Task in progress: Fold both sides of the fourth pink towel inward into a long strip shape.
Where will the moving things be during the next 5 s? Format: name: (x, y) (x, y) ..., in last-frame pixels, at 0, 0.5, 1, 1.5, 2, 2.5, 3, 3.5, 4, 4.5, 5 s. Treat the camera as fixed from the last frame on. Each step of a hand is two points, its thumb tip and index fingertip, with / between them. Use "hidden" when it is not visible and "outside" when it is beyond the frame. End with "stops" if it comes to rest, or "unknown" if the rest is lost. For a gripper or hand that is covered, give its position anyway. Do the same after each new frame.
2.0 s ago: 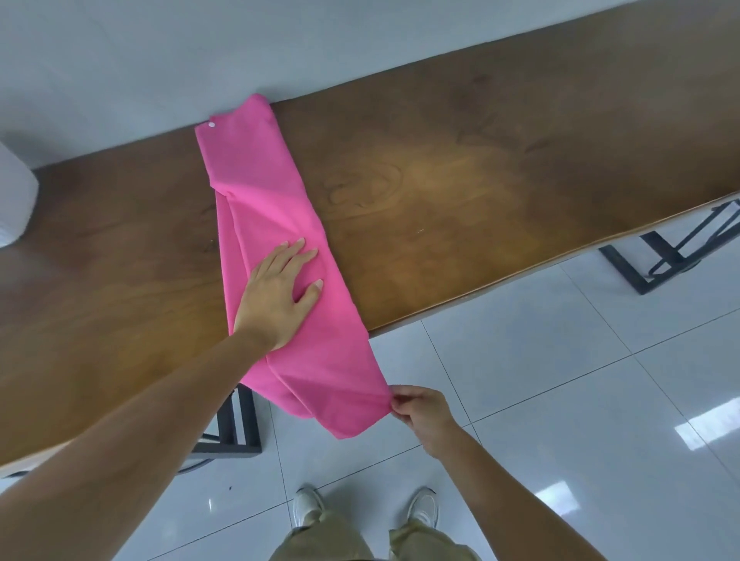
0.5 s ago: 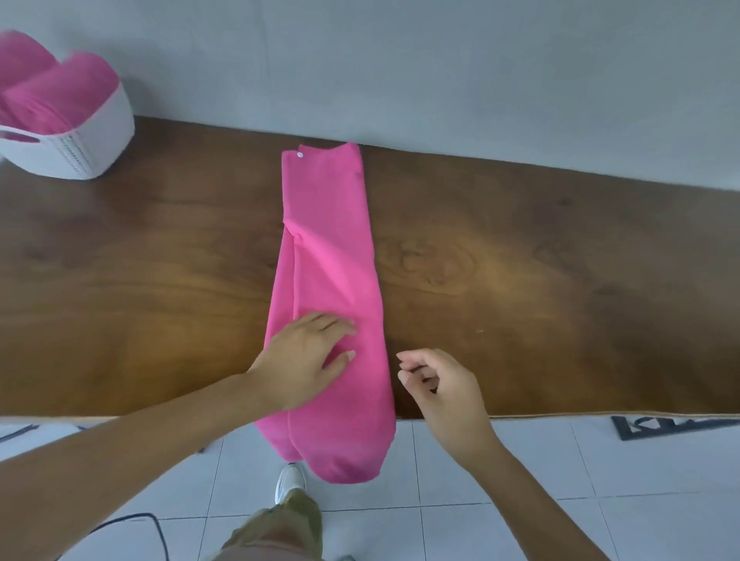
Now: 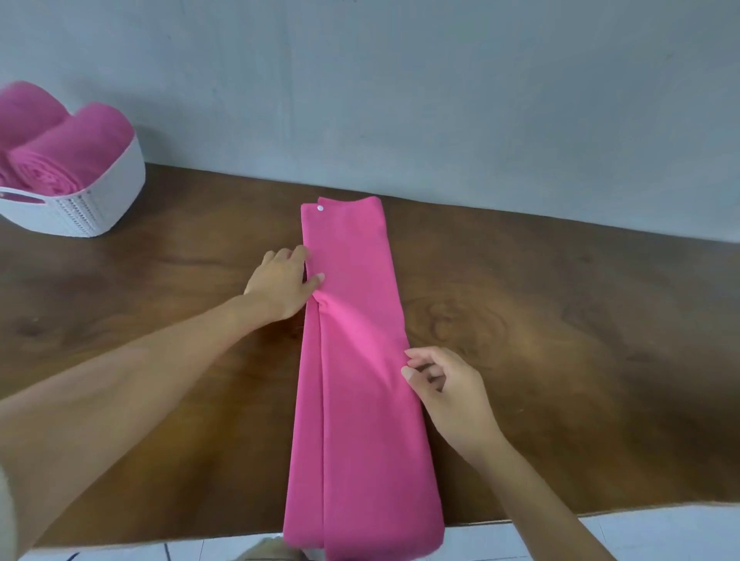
pink towel with white snap button: (358, 376) (359, 339) (356, 309) (356, 306) (357, 311) (355, 316) (365, 381) (376, 421) (425, 543) outside outside
left hand: (319, 275)/(305, 259) (322, 216)/(306, 210) (342, 200)/(340, 203) (353, 213)/(351, 216) (335, 196)/(324, 208) (327, 199)/(321, 197) (324, 311)/(321, 312) (339, 367)/(329, 371) (384, 532)/(364, 558) outside outside
right hand: (407, 372)/(403, 354) (402, 302)/(401, 287) (383, 220)/(379, 206) (389, 213)/(380, 209) (381, 211)/(384, 211) (389, 220)/(397, 224) (399, 330)/(402, 333) (415, 387)/(413, 383) (483, 550)/(479, 551) outside outside

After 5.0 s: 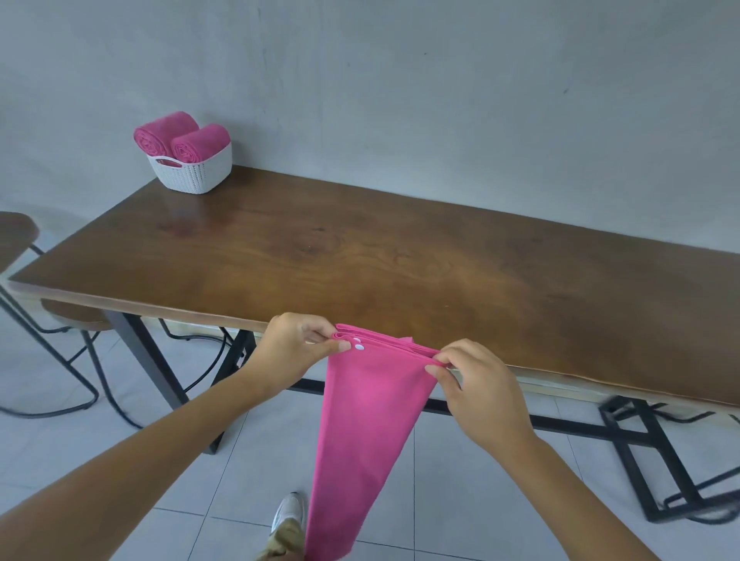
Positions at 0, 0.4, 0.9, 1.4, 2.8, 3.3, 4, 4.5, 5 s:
pink towel with white snap button: (364, 422) (361, 403) (366, 361) (366, 348) (383, 305) (389, 270) (389, 261) (391, 269) (394, 281)
left hand: (352, 345)/(343, 348) (355, 339)/(345, 342) (356, 313)/(347, 314) (353, 288)/(345, 287) (370, 215)/(359, 220) (376, 195)/(361, 199) (381, 191)/(369, 189) (393, 238)/(390, 222) (390, 236)/(387, 221)
right hand: (434, 365)/(440, 374) (430, 357)/(432, 370) (430, 326)/(430, 334) (413, 299)/(412, 299) (411, 224)/(416, 231) (412, 201)/(417, 207) (415, 189)/(427, 202) (413, 218)/(419, 234) (411, 270)/(422, 284)

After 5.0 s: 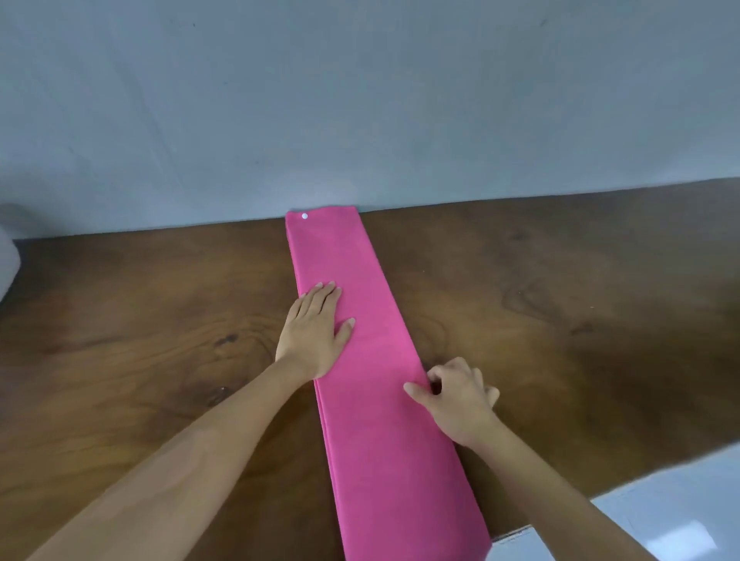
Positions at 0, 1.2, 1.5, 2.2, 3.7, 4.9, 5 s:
pink towel with white snap button: (376, 382) (409, 376) (390, 355) (404, 358) stops
left hand: (349, 316)/(335, 284) (363, 352)/(313, 314) (371, 354)/(310, 330) (484, 354)/(462, 316) (234, 335)/(193, 306) (465, 352)/(440, 312) (464, 352)/(440, 311)
right hand: (405, 379)/(423, 386) (532, 389)/(579, 411) (523, 341)/(549, 351) (566, 331)/(584, 340) (433, 348)/(453, 313) (494, 358)/(499, 318) (515, 361)/(522, 319)

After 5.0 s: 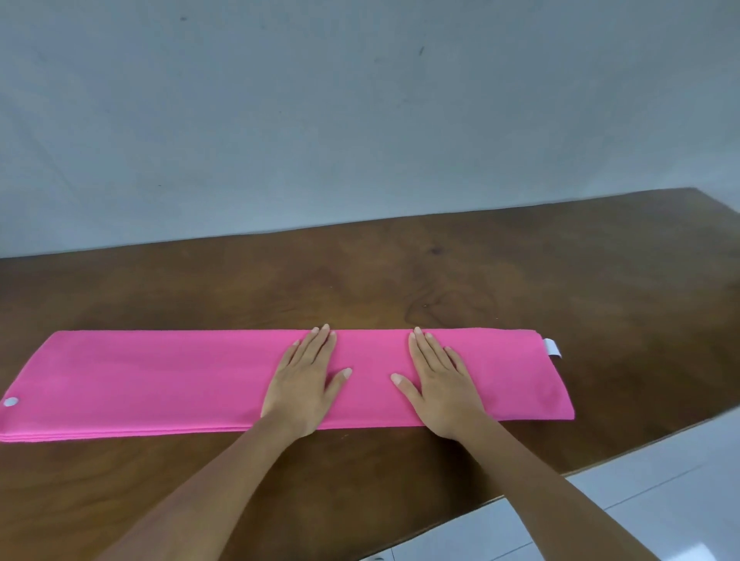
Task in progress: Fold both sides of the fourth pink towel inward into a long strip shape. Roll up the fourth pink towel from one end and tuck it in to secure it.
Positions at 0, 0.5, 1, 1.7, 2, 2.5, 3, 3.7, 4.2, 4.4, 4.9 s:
pink towel with white snap button: (289, 379) (289, 379) (289, 379) (289, 379) (289, 379) (289, 379) (343, 376) (332, 379) (340, 391) stops
left hand: (347, 365)/(330, 324) (350, 368)/(331, 329) (339, 402)/(305, 370) (367, 495)/(310, 467) (387, 502)/(337, 485) (513, 406)/(486, 400) (569, 373)/(550, 368) (553, 378)/(543, 377) (572, 404)/(567, 410) (583, 403)/(567, 423) (560, 406)/(566, 416)
right hand: (398, 372)/(414, 330) (492, 378)/(498, 330) (511, 384)/(507, 331) (514, 383)/(506, 334) (518, 383)/(507, 335) (545, 373)/(509, 343) (570, 336)/(558, 347) (547, 354)/(531, 347) (547, 368)/(539, 363) (542, 368)/(533, 363) (544, 368)/(544, 362)

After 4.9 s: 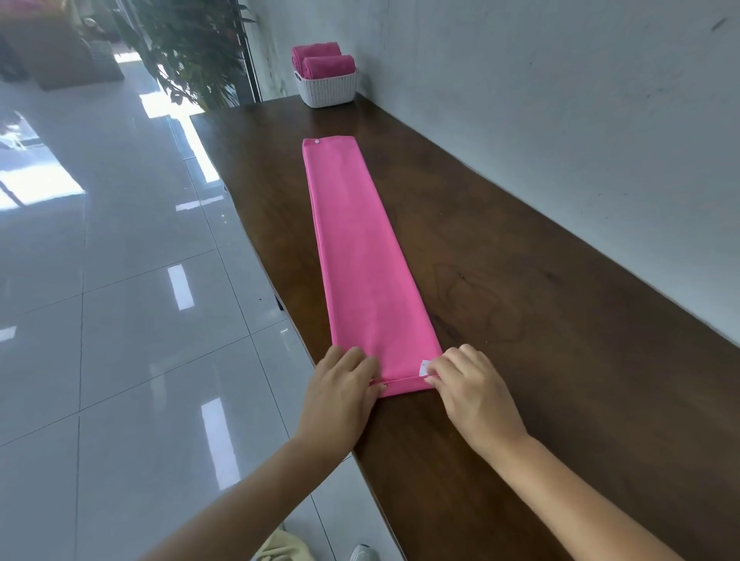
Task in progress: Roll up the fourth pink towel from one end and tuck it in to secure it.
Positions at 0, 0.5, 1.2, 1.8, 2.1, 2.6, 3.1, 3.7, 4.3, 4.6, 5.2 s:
left hand: (383, 381)/(371, 383) (379, 389)/(374, 391) (370, 373)/(355, 382) (356, 358)/(351, 367) (362, 369)/(351, 369) (358, 355)/(339, 359) (360, 357)/(349, 358) (353, 339)/(344, 342) (346, 332)/(339, 315) (339, 325)/(336, 313) (331, 317)/(323, 331)
right hand: (429, 379)/(433, 374) (436, 405)/(431, 383) (426, 355)/(433, 359) (422, 371)/(421, 358) (416, 360)/(419, 348) (408, 350)/(414, 356) (406, 331)/(427, 339) (408, 346)/(422, 334) (408, 307)/(422, 311) (411, 303)/(425, 306) (403, 331)/(411, 324)

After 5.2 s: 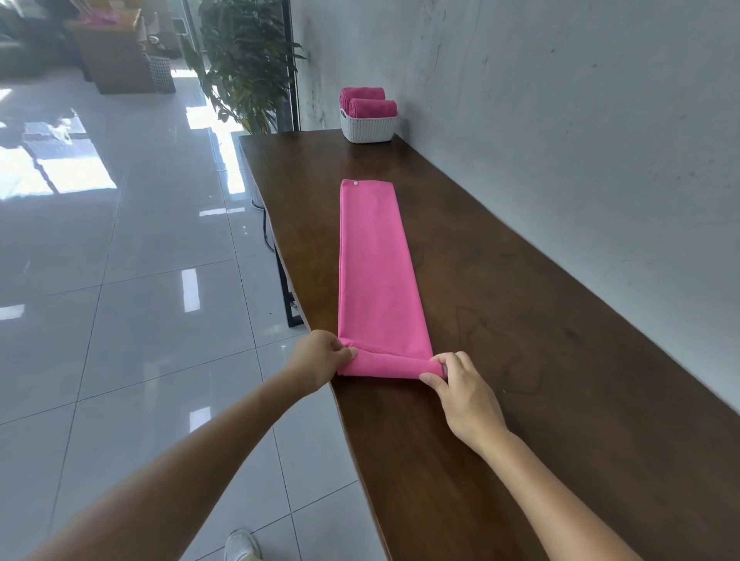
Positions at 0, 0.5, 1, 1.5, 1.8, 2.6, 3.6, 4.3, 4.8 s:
pink towel with white snap button: (378, 281) (377, 273) (374, 264) (368, 258) (366, 253) (356, 243) (356, 236) stops
left hand: (356, 345)/(346, 358) (364, 353)/(355, 340) (361, 326)/(347, 332) (355, 308)/(337, 309) (353, 304)/(350, 305) (350, 285)/(334, 288) (341, 279)/(342, 270) (342, 279)/(340, 260) (336, 271)/(334, 264)
right hand: (424, 369)/(432, 363) (421, 334)/(441, 361) (426, 323)/(430, 329) (417, 311)/(424, 321) (412, 298)/(428, 326) (398, 285)/(407, 295) (395, 270)/(399, 280) (389, 265)/(403, 284) (387, 259)/(395, 267)

